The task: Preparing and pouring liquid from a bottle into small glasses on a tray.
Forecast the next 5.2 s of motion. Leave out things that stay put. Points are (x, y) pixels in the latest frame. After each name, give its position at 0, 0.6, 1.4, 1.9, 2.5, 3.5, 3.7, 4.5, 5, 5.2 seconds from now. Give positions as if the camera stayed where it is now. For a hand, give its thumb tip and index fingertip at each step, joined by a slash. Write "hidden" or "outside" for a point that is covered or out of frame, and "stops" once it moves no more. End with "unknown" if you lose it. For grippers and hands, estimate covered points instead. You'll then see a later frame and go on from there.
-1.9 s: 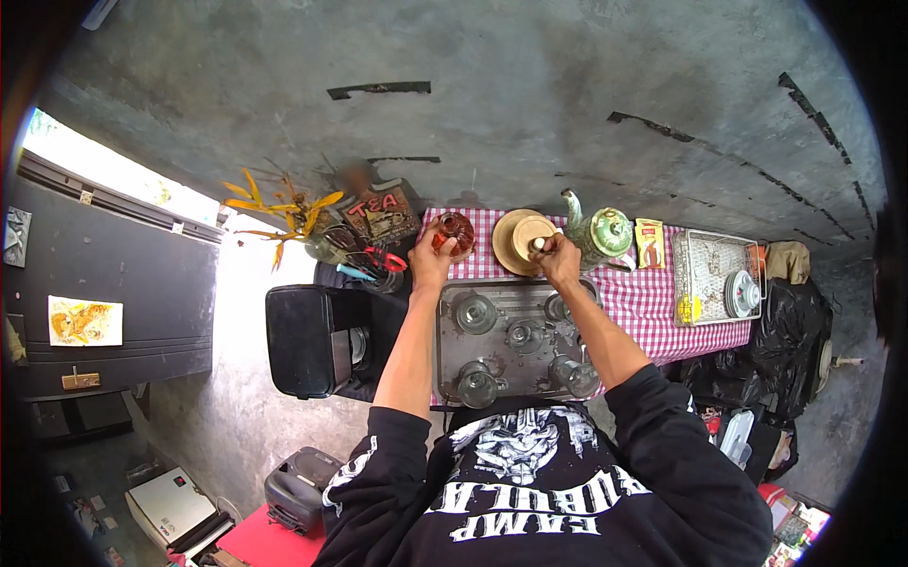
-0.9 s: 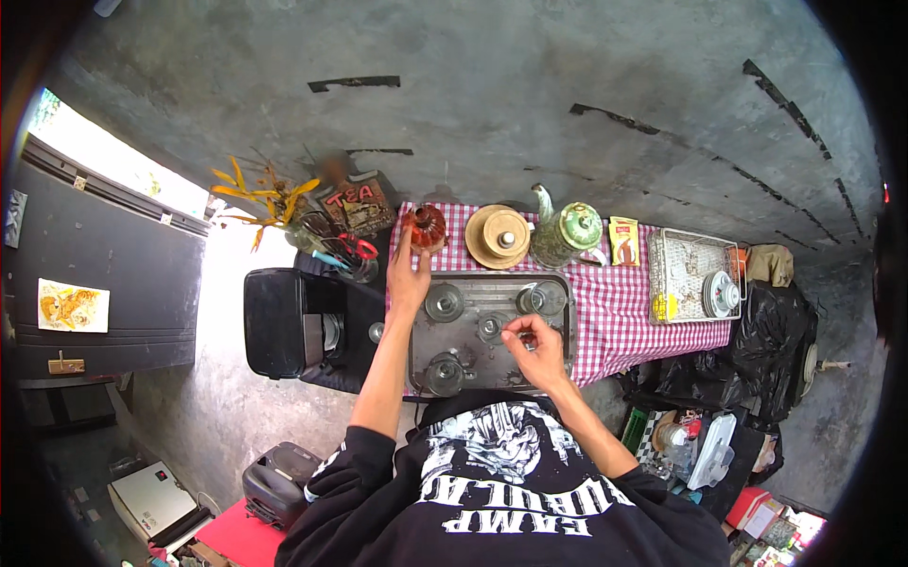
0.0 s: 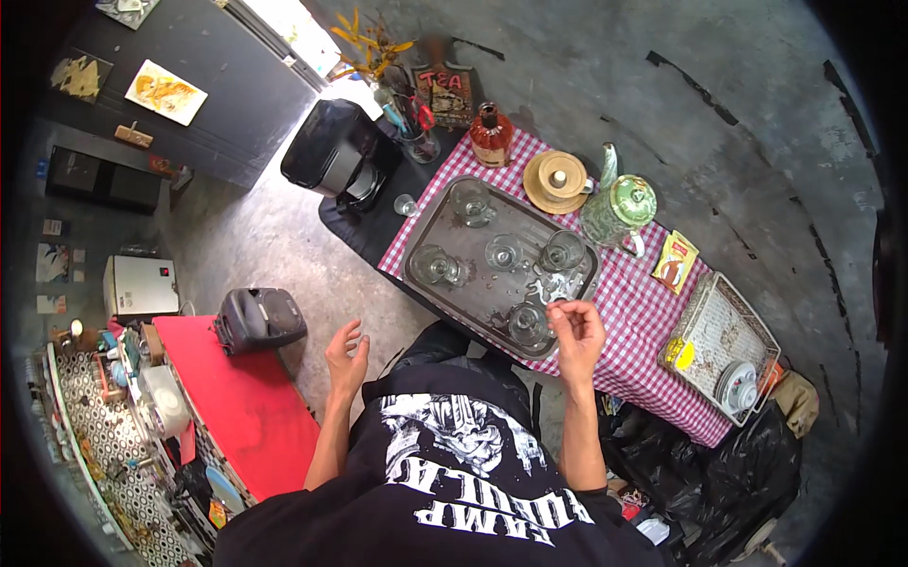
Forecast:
glass bottle of amber liquor: (491, 137) (491, 137) (491, 137) (491, 137) (491, 137) (499, 139) (497, 138) (464, 119) (462, 286) (466, 356)
small clear shot glass: (406, 206) (406, 206) (414, 217) (388, 208) (375, 211) (353, 237) (353, 236) (344, 223) (341, 231) (350, 237)
left hand: (365, 335)/(359, 317) (400, 241)/(382, 202) (433, 235)/(431, 209) (409, 229)/(406, 207) (400, 236)/(395, 208) (381, 261)/(370, 238) (380, 260)/(370, 237) (374, 248)/(368, 222) (364, 261)/(369, 231) (369, 267)/(378, 237)
right hand: (555, 310)/(562, 307) (532, 330)/(540, 328) (419, 262)/(426, 259) (415, 239)/(421, 237) (467, 206)/(473, 203) (490, 125)/(512, 119) (494, 121)/(507, 119) (486, 103)/(490, 104) (510, 299)/(515, 303) (508, 375)/(512, 380)

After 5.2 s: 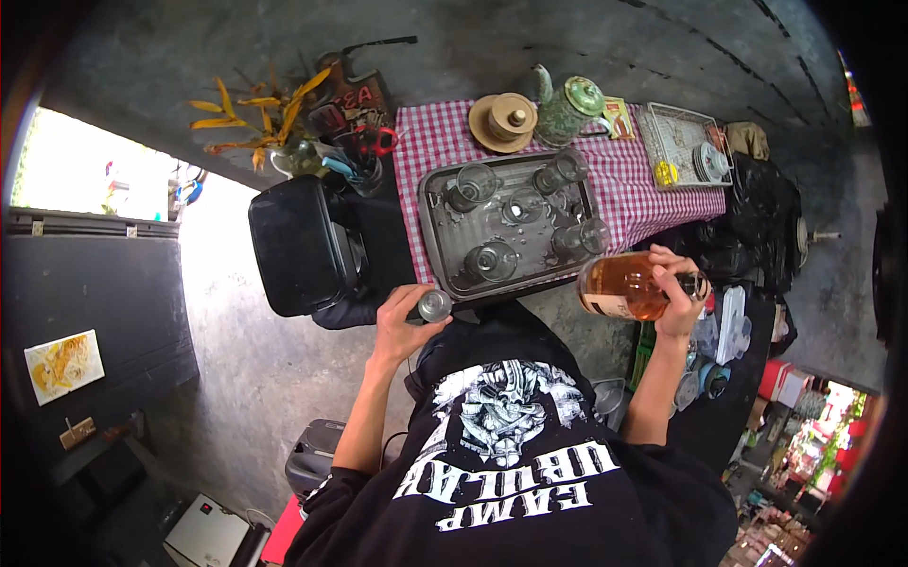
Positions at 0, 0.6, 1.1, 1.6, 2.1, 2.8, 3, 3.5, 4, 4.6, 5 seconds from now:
glass bottle of amber liquor: (629, 286) (680, 283) (689, 269) (688, 276) (695, 277) (704, 259) (706, 256) (708, 247) (713, 230) (729, 227) (746, 237)
small clear shot glass: (433, 306) (621, 296) (641, 247) (613, 240) (615, 239) (643, 202) (641, 201) (641, 201) (688, 193) stops
left hand: (446, 318)/(431, 288) (586, 315)/(585, 284) (614, 264)/(611, 241) (590, 255)/(587, 235) (596, 253)/(592, 235) (624, 216)/(617, 197) (625, 215)/(617, 195) (627, 217)/(614, 191) (682, 261)/(673, 220) (698, 265)/(693, 214) (722, 272)/(699, 220)
right hand: (657, 271)/(661, 271) (675, 279)/(678, 280) (672, 272)/(677, 273) (677, 279)/(681, 280) (690, 279)/(693, 281) (691, 262)/(694, 263) (693, 259)/(696, 261) (694, 247)/(696, 249) (695, 233)/(698, 235) (725, 227)/(728, 229) (748, 276)/(744, 209)

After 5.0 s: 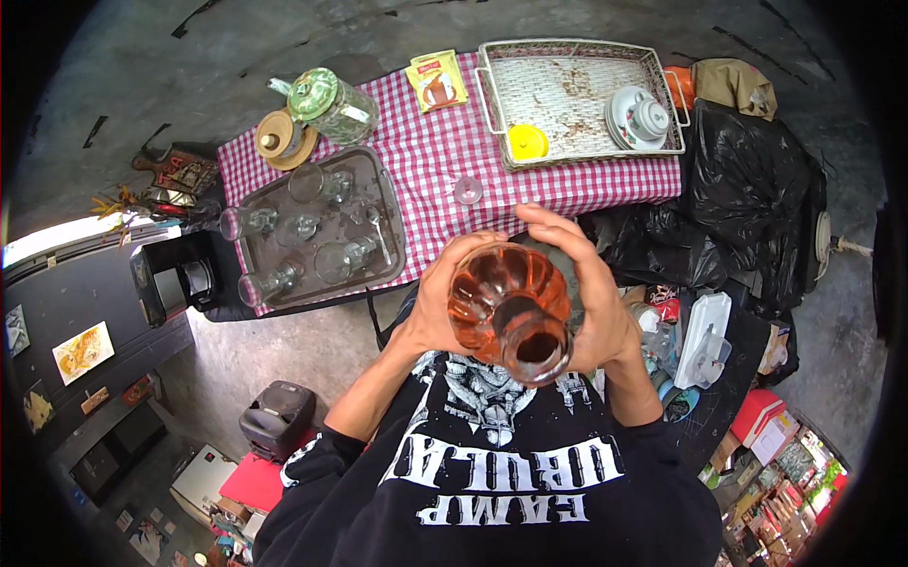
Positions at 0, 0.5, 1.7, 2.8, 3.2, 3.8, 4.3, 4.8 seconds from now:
glass bottle of amber liquor: (509, 302) (524, 314) (538, 237) (508, 237) (509, 238) (513, 240) stops
left hand: (507, 339)/(487, 237) (514, 340)/(509, 248) (485, 239)/(480, 184) (476, 215)/(469, 180) stops
right hand: (518, 376)/(531, 232) (502, 340)/(527, 240) (514, 268)/(548, 209) (500, 265)/(522, 220) (501, 266)/(523, 223) (506, 268)/(527, 226) stops

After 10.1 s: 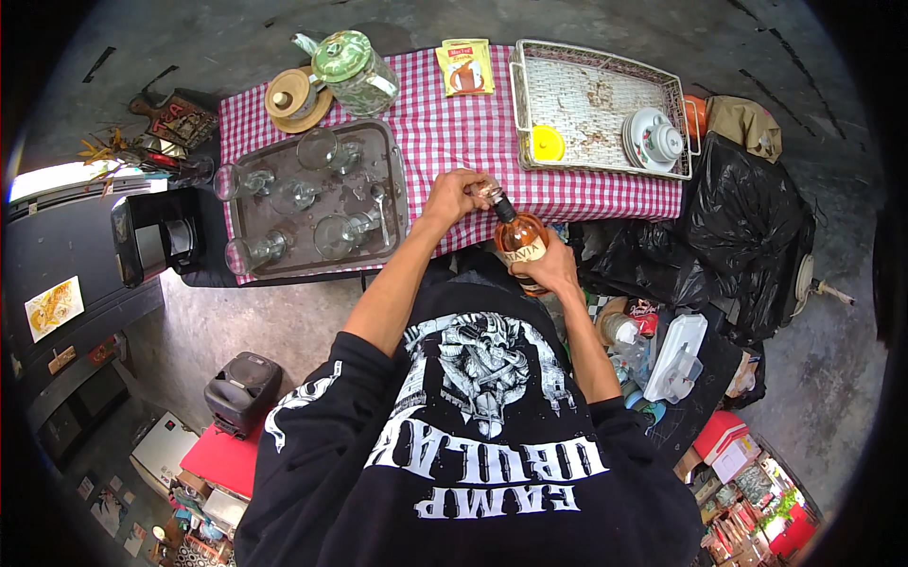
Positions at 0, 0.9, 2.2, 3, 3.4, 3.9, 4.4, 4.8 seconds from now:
glass bottle of amber liquor: hidden (521, 239) (509, 231) (545, 245) (535, 236) (497, 167) (500, 178) (497, 171)
small clear shot glass: (484, 189) (483, 188) (473, 189) (473, 192) (440, 221) (407, 279) (402, 270) (405, 267)
left hand: (485, 205)/(487, 176) (484, 204)/(484, 175) (477, 208)/(478, 173) (481, 203)/(474, 174) (448, 231)/(437, 201) (419, 284)/(396, 260) (415, 278)/(392, 251) (418, 275)/(398, 246)

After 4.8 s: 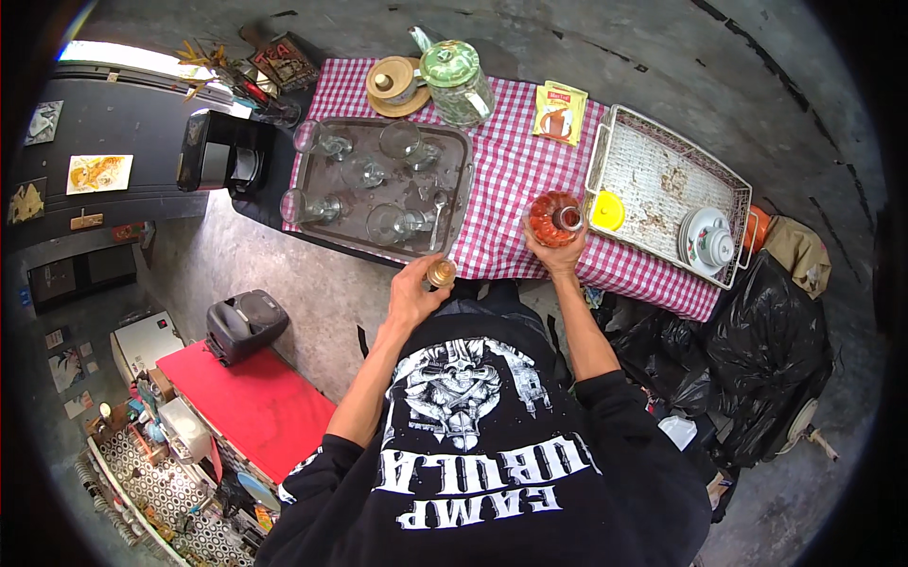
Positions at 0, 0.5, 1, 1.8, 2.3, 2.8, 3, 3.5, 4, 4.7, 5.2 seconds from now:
small clear shot glass: (440, 275) (444, 273) (443, 276) (445, 276) (444, 275) (460, 277) (469, 279) (480, 280) (463, 269) (423, 217) (418, 217)
left hand: (448, 287)/(440, 254) (452, 286)/(443, 254) (452, 289)/(443, 256) (453, 289)/(445, 257) (453, 288)/(446, 256) (463, 291)/(460, 255) (473, 294)/(470, 256) (488, 300)/(479, 257) (467, 292)/(453, 240) (343, 272)/(330, 247) (348, 274)/(335, 252)
right hand: (525, 231)/(573, 203) (526, 235)/(575, 204) (531, 243)/(568, 206) (529, 239)/(568, 208) (530, 245)/(574, 210) (513, 284)/(527, 265) (491, 294)/(496, 258) (486, 294)/(487, 260) (467, 285)/(471, 251) (416, 234)/(432, 204) (413, 235)/(426, 206)

